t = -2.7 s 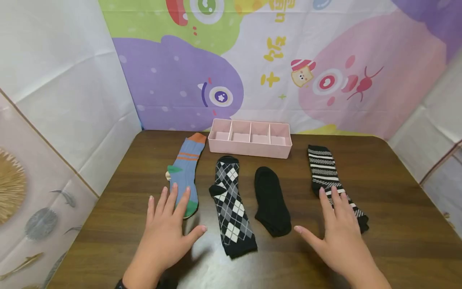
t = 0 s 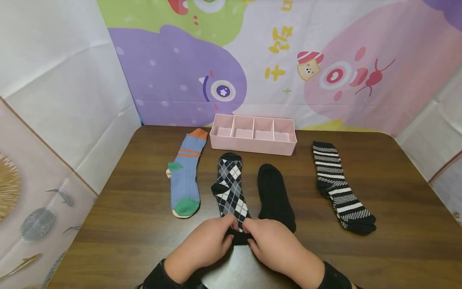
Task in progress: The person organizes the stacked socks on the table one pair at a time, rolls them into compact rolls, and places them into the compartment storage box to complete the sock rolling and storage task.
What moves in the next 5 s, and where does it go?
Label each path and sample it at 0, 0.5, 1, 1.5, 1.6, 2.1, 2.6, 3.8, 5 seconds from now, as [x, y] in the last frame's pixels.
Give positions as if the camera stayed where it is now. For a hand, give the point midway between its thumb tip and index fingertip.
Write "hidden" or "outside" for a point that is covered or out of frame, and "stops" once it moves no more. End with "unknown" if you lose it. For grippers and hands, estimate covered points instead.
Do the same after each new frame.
right hand: [244, 233] [239, 231] [239, 236] [237, 230] [237, 229] [237, 233] [237, 228] [234, 226] [233, 224]

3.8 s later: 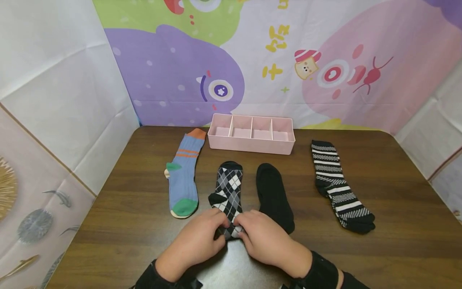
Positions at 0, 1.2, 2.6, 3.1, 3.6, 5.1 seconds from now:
black and white argyle socks: [228, 202] [228, 203] [228, 208] [230, 212] stops

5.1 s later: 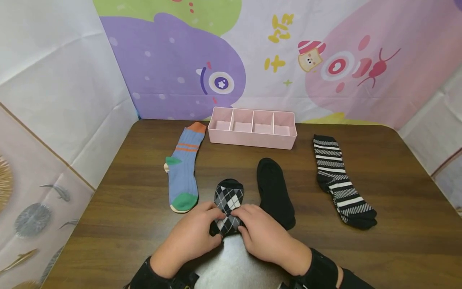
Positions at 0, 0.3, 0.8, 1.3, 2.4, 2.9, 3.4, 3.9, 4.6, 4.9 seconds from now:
black and white argyle socks: [228, 210] [228, 209] [228, 213] [229, 212] [230, 218] [230, 219] stops
left hand: [221, 221] [221, 217] [221, 217] [226, 217] [223, 215] [224, 219] [227, 216] [227, 218] [225, 214] [225, 213]

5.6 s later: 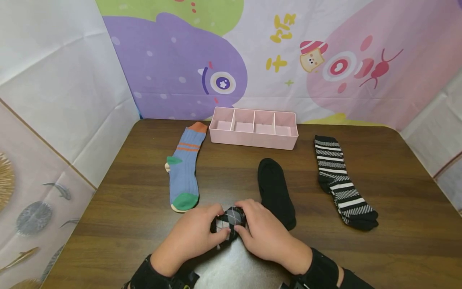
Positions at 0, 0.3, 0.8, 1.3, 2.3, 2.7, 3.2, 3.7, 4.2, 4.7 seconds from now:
black and white argyle socks: [230, 222] [230, 225] [236, 222] [238, 220] [236, 221] [236, 222] [236, 222] [236, 221] [233, 219] [234, 146]
left hand: [224, 220] [224, 218] [230, 219] [233, 220] [221, 158] [209, 121] [209, 125] stops
right hand: [232, 212] [235, 213] [237, 211] [237, 213] [235, 206] [236, 207] [236, 208] [236, 208] [230, 206] [233, 136]

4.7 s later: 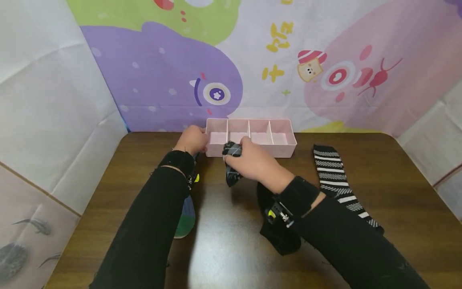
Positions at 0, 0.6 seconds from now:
black and white argyle socks: [232, 161] [217, 127]
right hand: [231, 151] [222, 118]

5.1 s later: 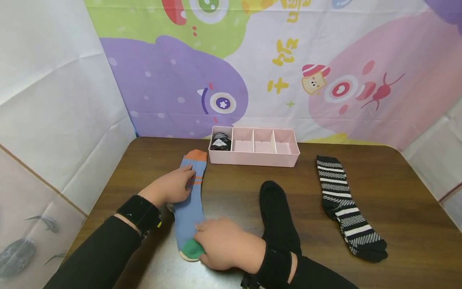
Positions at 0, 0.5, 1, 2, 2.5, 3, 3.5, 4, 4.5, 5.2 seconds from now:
blue socks with orange stripes and green toes: [189, 205] [201, 221] [220, 225] [229, 214] [230, 221] stops
left hand: [194, 177] [200, 192] [221, 195] [234, 229] [231, 265] [234, 259] [235, 261] [234, 265] [232, 265] [231, 261]
right hand: [196, 244] [209, 267] [223, 271] [232, 265] [234, 266] [236, 266] [239, 266] [243, 268] [239, 268] [239, 262]

